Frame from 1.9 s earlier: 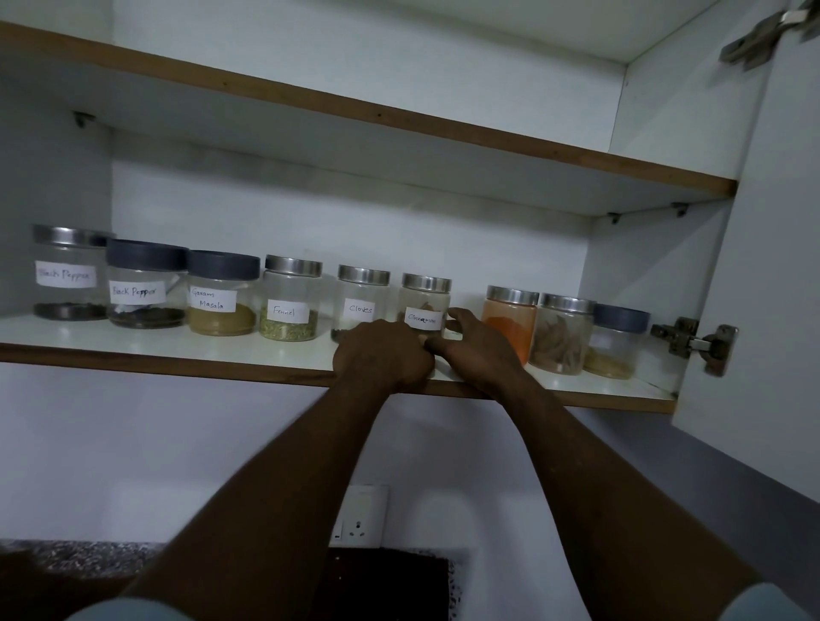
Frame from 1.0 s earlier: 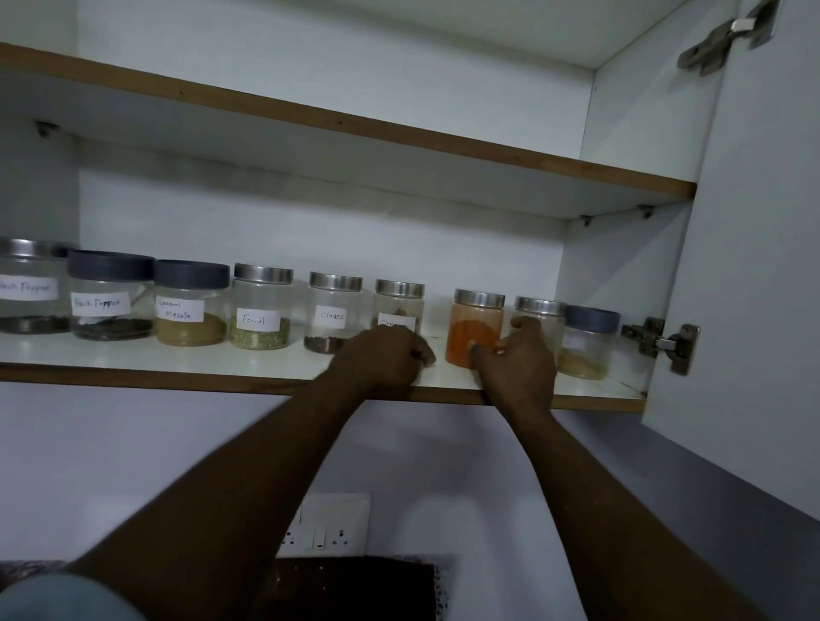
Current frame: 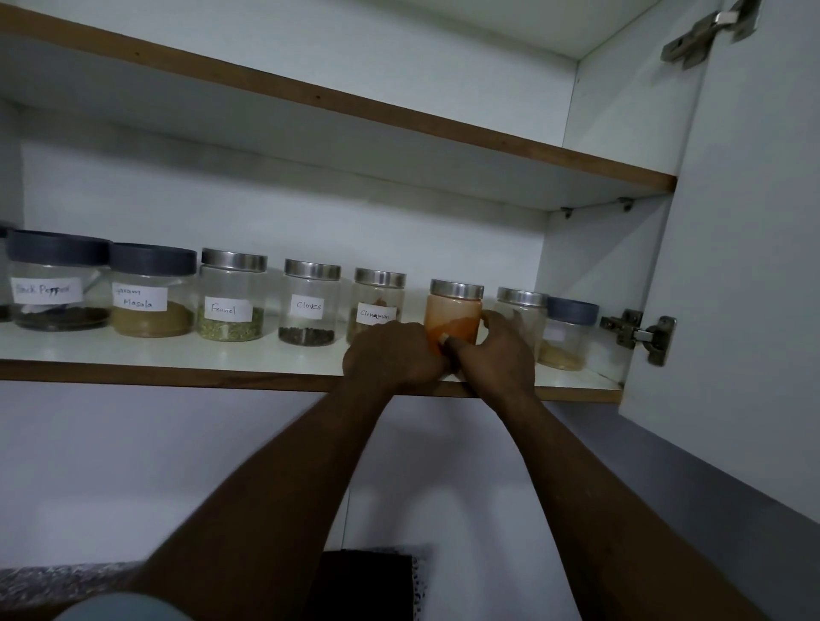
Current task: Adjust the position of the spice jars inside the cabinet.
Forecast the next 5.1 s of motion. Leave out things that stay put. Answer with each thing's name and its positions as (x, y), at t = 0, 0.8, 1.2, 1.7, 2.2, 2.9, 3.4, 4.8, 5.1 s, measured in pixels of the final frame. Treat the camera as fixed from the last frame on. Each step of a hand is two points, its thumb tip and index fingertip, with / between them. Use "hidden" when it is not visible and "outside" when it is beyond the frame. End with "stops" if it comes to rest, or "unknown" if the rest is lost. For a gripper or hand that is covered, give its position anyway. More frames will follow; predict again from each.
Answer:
left hand: (453, 346)/(417, 351) (446, 348)/(424, 348) (445, 355)/(427, 351) (440, 358)/(423, 360) (441, 358)/(423, 361) (443, 357)/(421, 368) (439, 358)/(436, 357) (482, 366)/(492, 343) (488, 368)/(490, 342)
right hand: (443, 334)/(480, 310) (437, 338)/(472, 324) (431, 339)/(467, 332) (432, 339)/(453, 342) (437, 344)/(454, 341) (436, 345)/(460, 333) (501, 338)/(531, 325) (495, 339)/(533, 327) (491, 335)/(539, 320)

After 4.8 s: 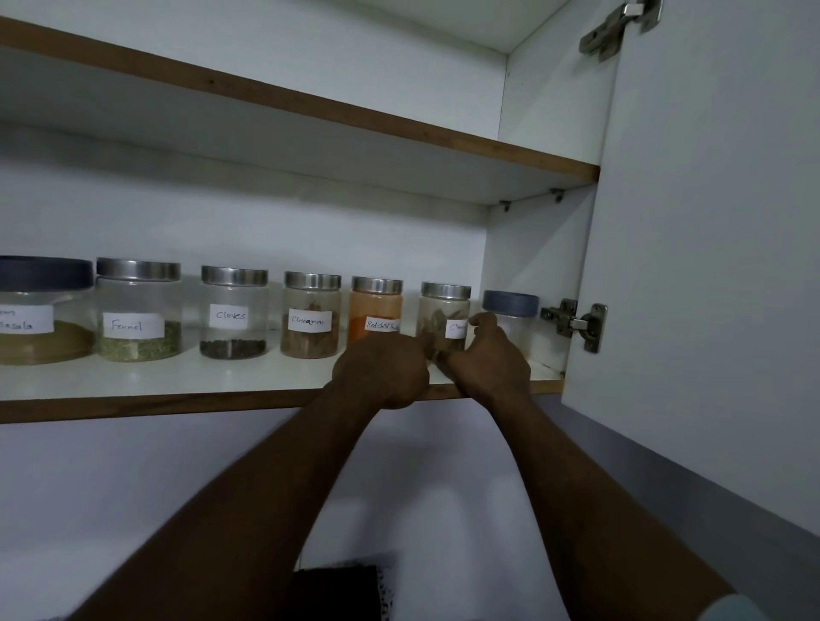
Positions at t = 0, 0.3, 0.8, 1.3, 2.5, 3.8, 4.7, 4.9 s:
coriander powder jar with grey lid: (511, 320) (511, 320) (511, 320) (511, 320) (486, 328) (493, 326) (487, 319) (484, 322)
left hand: (419, 365)/(430, 340) (425, 367)/(428, 340) (438, 361)/(432, 340) (440, 359)/(428, 357) (467, 358)/(447, 372) (488, 401)/(462, 361) (493, 389)/(465, 364) (488, 392)/(460, 366)
right hand: (432, 337)/(470, 321) (427, 332)/(478, 314) (439, 345)/(464, 330) (437, 341)/(454, 333) (471, 322)/(501, 282) (486, 317)/(487, 292) (481, 306)/(475, 289) (478, 308)/(470, 292)

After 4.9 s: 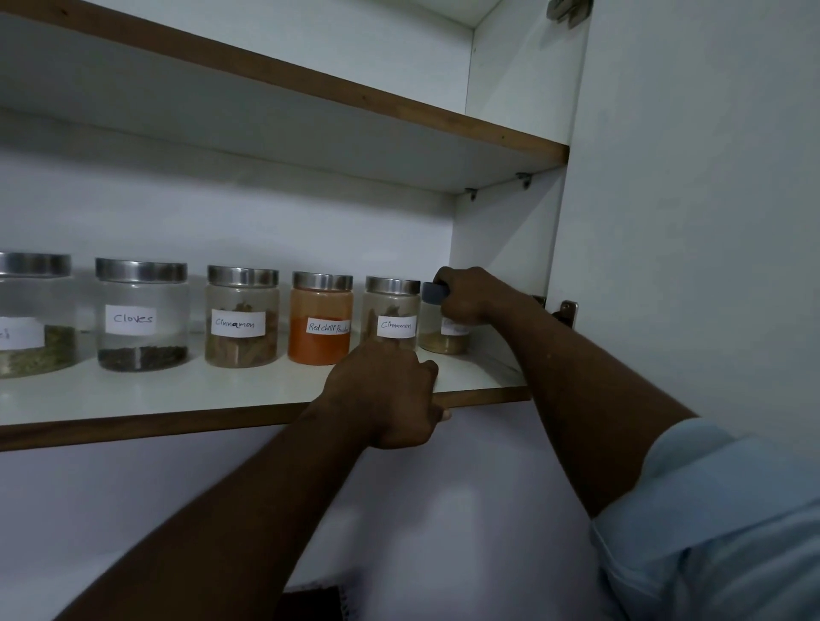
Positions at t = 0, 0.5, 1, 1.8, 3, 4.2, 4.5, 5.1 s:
left hand: (450, 400)/(422, 370) (458, 397)/(424, 368) (456, 398)/(422, 373) (409, 410)/(406, 370) (410, 410)/(406, 368) (411, 408)/(407, 363) stops
right hand: (444, 304)/(437, 286) (448, 306)/(441, 285) (448, 293)/(444, 253) (383, 311)/(384, 270) (438, 317)/(440, 289) stops

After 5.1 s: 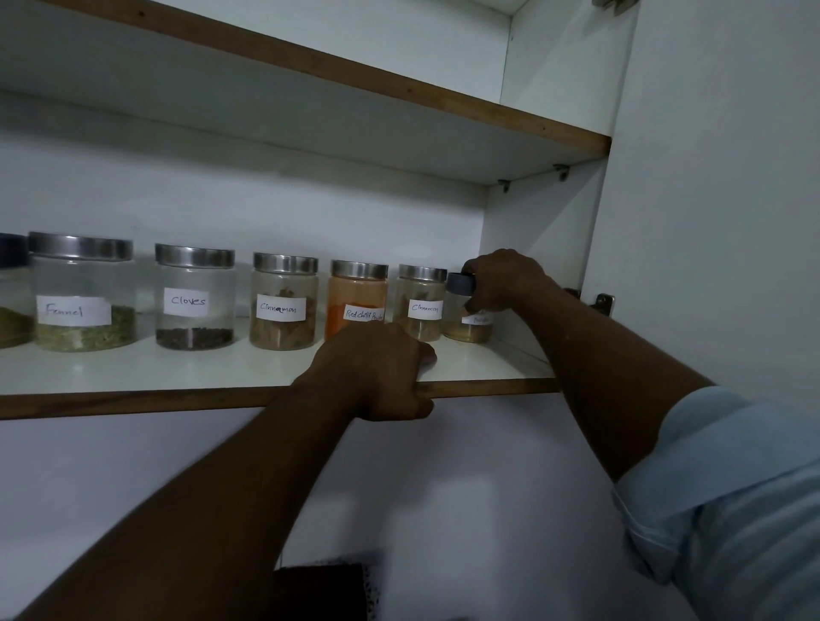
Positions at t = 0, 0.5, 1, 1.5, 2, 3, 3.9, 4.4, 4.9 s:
left hand: (439, 396)/(437, 351) (439, 396)/(434, 354) (453, 403)/(414, 360) (384, 401)/(392, 344) (377, 405)/(381, 355) (374, 404)/(373, 357) (388, 406)/(361, 366) (288, 410)/(318, 340) (286, 410)/(312, 339)
right hand: (464, 312)/(469, 280) (466, 313)/(470, 278) (420, 262)/(436, 236) (354, 276)/(354, 248) (368, 278)/(371, 263) (410, 283)/(416, 258) (380, 254)/(398, 224) (278, 302)/(290, 245) (287, 300)/(302, 252)

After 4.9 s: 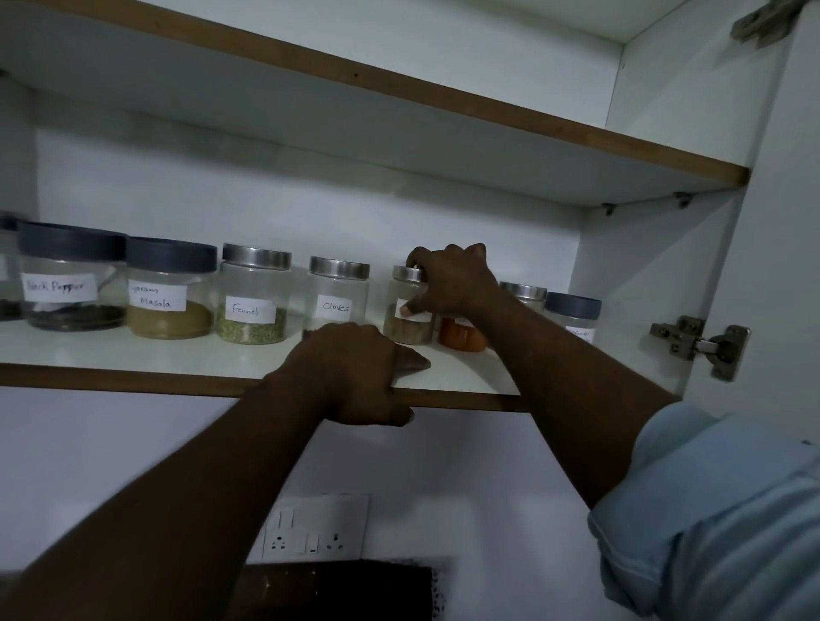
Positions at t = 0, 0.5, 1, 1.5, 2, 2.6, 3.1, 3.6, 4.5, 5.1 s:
garam masala jar with grey lid: (170, 289) (170, 289) (170, 289) (170, 289) (170, 289) (170, 289) (170, 289) (170, 289) (212, 286) (216, 296)
fennel jar with steel lid: (254, 294) (254, 294) (254, 294) (254, 294) (254, 294) (252, 296) (253, 291) (164, 281) stops
left hand: (420, 411)/(433, 348) (427, 410)/(418, 351) (345, 405)/(381, 347) (339, 403)/(366, 346) (340, 400)/(337, 356) (228, 408)/(260, 337) (226, 411)/(261, 337) (216, 379)/(238, 346) (117, 394)/(175, 324) (79, 339)/(65, 364)
right hand: (401, 311)/(413, 267) (393, 287)/(411, 248) (324, 292)/(341, 249) (339, 298)/(353, 255) (319, 282)/(343, 240) (248, 298)/(258, 244) (272, 296)/(281, 249) (226, 274)/(260, 225) (194, 301)/(200, 253) (181, 282)/(195, 234)

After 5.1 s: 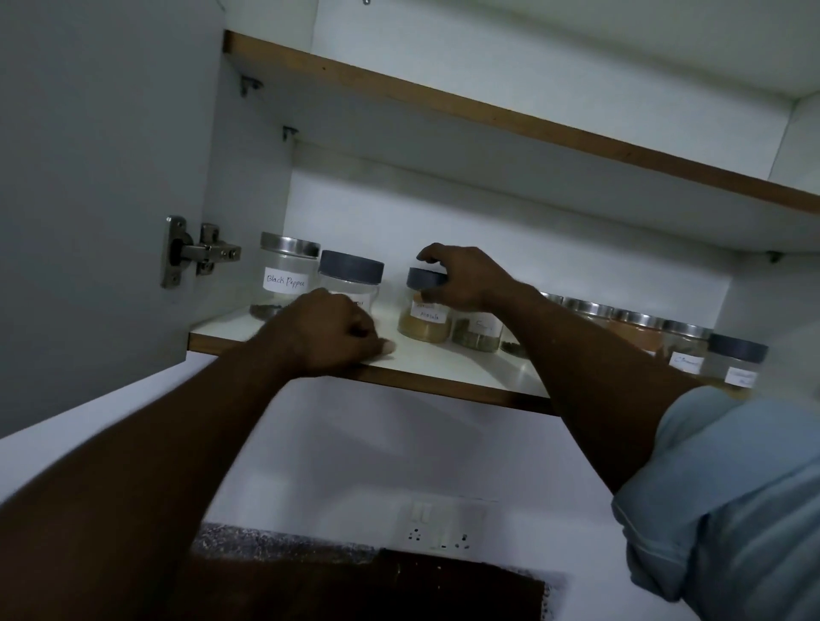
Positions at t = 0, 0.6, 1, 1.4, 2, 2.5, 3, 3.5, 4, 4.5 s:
black pepper jar with steel lid: (286, 277) (286, 277) (286, 277) (286, 277) (286, 277) (298, 275) (282, 259) (288, 263) (298, 266) (298, 266)
black pepper jar with grey lid: (348, 287) (354, 285) (366, 286) (357, 283) (344, 249) (344, 249) (344, 249) (344, 249) (344, 249) (336, 270)
left hand: (396, 339)/(369, 355) (355, 322)/(348, 321) (351, 319)/(345, 317) (346, 317)/(337, 319) (299, 286)/(278, 297) (309, 300)/(276, 303) (302, 294)/(267, 292) (307, 299)/(277, 300) (314, 308)/(287, 301) (325, 316)/(306, 304)
right hand: (418, 294)/(423, 254) (341, 291)/(357, 253) (358, 292)/(374, 262) (350, 287)/(371, 254) (314, 263)/(323, 215) (296, 282)/(304, 240) (283, 266)/(293, 217) (292, 272)/(302, 222) (366, 239)/(392, 211) (332, 271)/(351, 251)

